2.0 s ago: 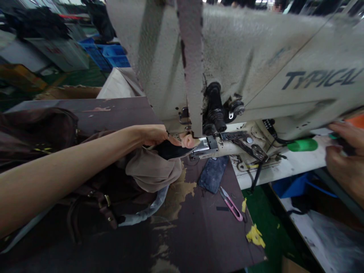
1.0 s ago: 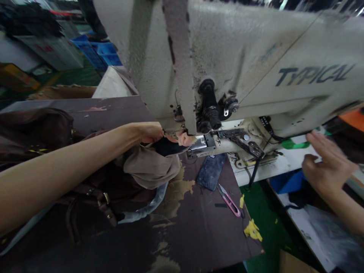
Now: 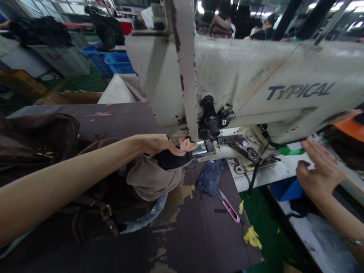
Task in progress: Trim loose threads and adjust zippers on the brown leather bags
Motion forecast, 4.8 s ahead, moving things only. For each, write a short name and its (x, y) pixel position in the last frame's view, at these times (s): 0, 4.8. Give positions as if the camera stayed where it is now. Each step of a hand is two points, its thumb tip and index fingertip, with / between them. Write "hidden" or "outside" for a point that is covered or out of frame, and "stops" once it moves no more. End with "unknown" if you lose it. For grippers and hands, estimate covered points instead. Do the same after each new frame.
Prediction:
brown leather bag with beige lining: (124, 190) (62, 242)
left hand: (182, 154)/(184, 153) (130, 211)/(125, 207)
right hand: (303, 162)/(306, 143) (159, 215)/(157, 213)

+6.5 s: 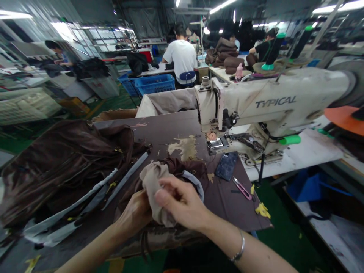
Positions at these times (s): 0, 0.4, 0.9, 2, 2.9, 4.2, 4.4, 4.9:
brown leather bag with beige lining: (162, 196) (162, 196) (159, 197) (163, 198) (165, 200) (168, 189) (165, 190) (168, 193)
left hand: (159, 199)/(163, 202) (159, 202)/(166, 195) unknown
right hand: (165, 191)/(159, 185) (185, 183)/(184, 184) (170, 187)/(184, 187) (198, 157)/(212, 166) (210, 163)/(225, 167) (186, 159)/(191, 159) (180, 164)/(189, 163) (180, 184)/(184, 173)

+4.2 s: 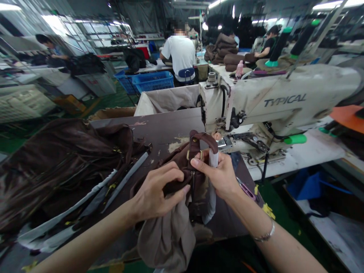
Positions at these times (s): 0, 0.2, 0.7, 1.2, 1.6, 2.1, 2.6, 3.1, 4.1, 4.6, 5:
brown leather bag with beige lining: (173, 193) (171, 196) (174, 198) (173, 197) (170, 201) (166, 203) (168, 199) (179, 196) (183, 194) stops
pink thread snips: (245, 188) (245, 188) (245, 188) (245, 188) (245, 188) (245, 188) (245, 188) (243, 192) (239, 199) (216, 205) (217, 204)
left hand: (181, 184)/(181, 180) (189, 168)/(196, 156) (192, 158)/(193, 155) (191, 155)/(192, 150) (194, 158)/(198, 153) (192, 155)/(194, 153) (190, 156)/(189, 146) (189, 183)/(194, 175) (198, 199)/(198, 193) (196, 204)/(197, 198) (197, 206)/(199, 199)
right hand: (192, 161)/(196, 161) (186, 167)/(195, 165) (187, 188)/(190, 175) (186, 186)/(189, 175) (183, 188)/(183, 179) (180, 191)/(181, 180) (192, 183)/(195, 167) (237, 174)/(233, 171) (236, 201)/(223, 206) (211, 213)/(198, 216) (210, 213)/(200, 216)

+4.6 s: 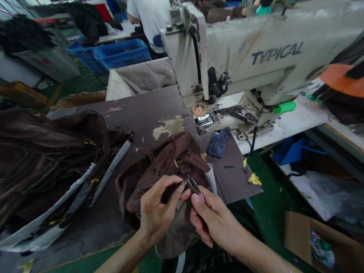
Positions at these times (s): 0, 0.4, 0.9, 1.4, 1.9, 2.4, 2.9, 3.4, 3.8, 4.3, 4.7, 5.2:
brown leather bag with beige lining: (165, 180) (164, 181) (162, 181) (161, 182) (159, 182) (158, 183) (159, 183) (160, 181) (160, 180) (160, 180) (159, 181) (157, 181)
pink thread snips: (195, 189) (197, 188) (197, 189) (195, 187) (192, 184) (191, 185) (209, 183) (206, 177) (198, 189) (196, 188) (195, 187) (189, 186)
left hand: (181, 187)/(181, 181) (182, 189)/(183, 182) (182, 193)/(186, 186) (180, 197)/(189, 189) (180, 195)/(185, 190) (178, 196)/(186, 189) (181, 192)/(183, 187) (178, 189)/(177, 181) (182, 187)/(186, 182) (181, 191)/(186, 185) (180, 193)/(186, 188) (180, 195)/(188, 191)
right hand: (195, 195)/(183, 198) (194, 195)/(185, 198) (195, 196)/(186, 197) (199, 184)/(196, 202) (197, 182)/(194, 202) (196, 184)/(198, 202) (191, 193)/(197, 180) (196, 182)/(193, 175) (195, 190)/(193, 201) (193, 191)/(186, 202) (193, 191)/(190, 205) (191, 181)/(196, 203)

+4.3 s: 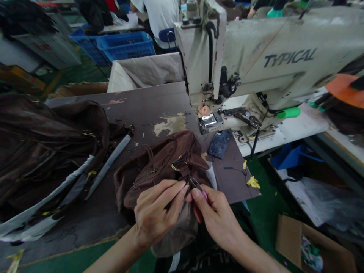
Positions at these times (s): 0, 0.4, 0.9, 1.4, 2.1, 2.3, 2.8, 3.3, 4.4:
pink thread snips: (198, 188) (198, 187) (192, 185) (194, 183) (212, 174) (211, 175) (196, 192) (206, 188) (208, 186)
left hand: (182, 190)/(188, 184) (181, 192)/(188, 187) (181, 194)/(189, 191) (180, 197)/(190, 192) (176, 199)/(187, 197) (178, 200)/(188, 198) (179, 201)/(190, 198) (181, 206)/(191, 199) (180, 190)/(178, 188)
right hand: (195, 191)/(187, 201) (195, 191)/(191, 204) (193, 181)/(197, 203) (198, 180)/(200, 201) (196, 185)/(197, 173) (195, 187)/(198, 174) (200, 191)/(190, 181) (200, 188)/(194, 186) (202, 187)/(198, 181)

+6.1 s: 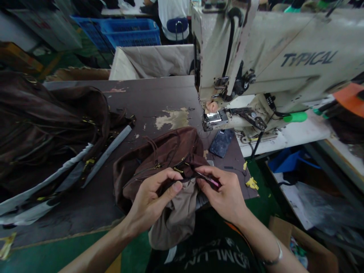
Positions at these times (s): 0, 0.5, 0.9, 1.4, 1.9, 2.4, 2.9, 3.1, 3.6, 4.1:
pink thread snips: (209, 180) (209, 177) (214, 192) (210, 194) (235, 178) (218, 187) (210, 187) (210, 186) (229, 183) (237, 194)
left hand: (180, 184)/(180, 181) (186, 188)/(188, 174) (185, 194)/(187, 191) (186, 193)/(187, 191) (186, 197)/(190, 197) (183, 200)/(193, 199) (181, 201)/(193, 201) (182, 201)/(193, 201) (183, 201)/(194, 201) (187, 199)/(197, 194)
right hand: (202, 182)/(195, 173) (201, 181)/(196, 175) (208, 192)/(206, 207) (205, 196)/(203, 210) (226, 182)/(217, 191) (218, 195)/(214, 183) (218, 195)/(211, 185) (218, 193)/(210, 184) (226, 182)/(216, 174) (226, 192)/(226, 190)

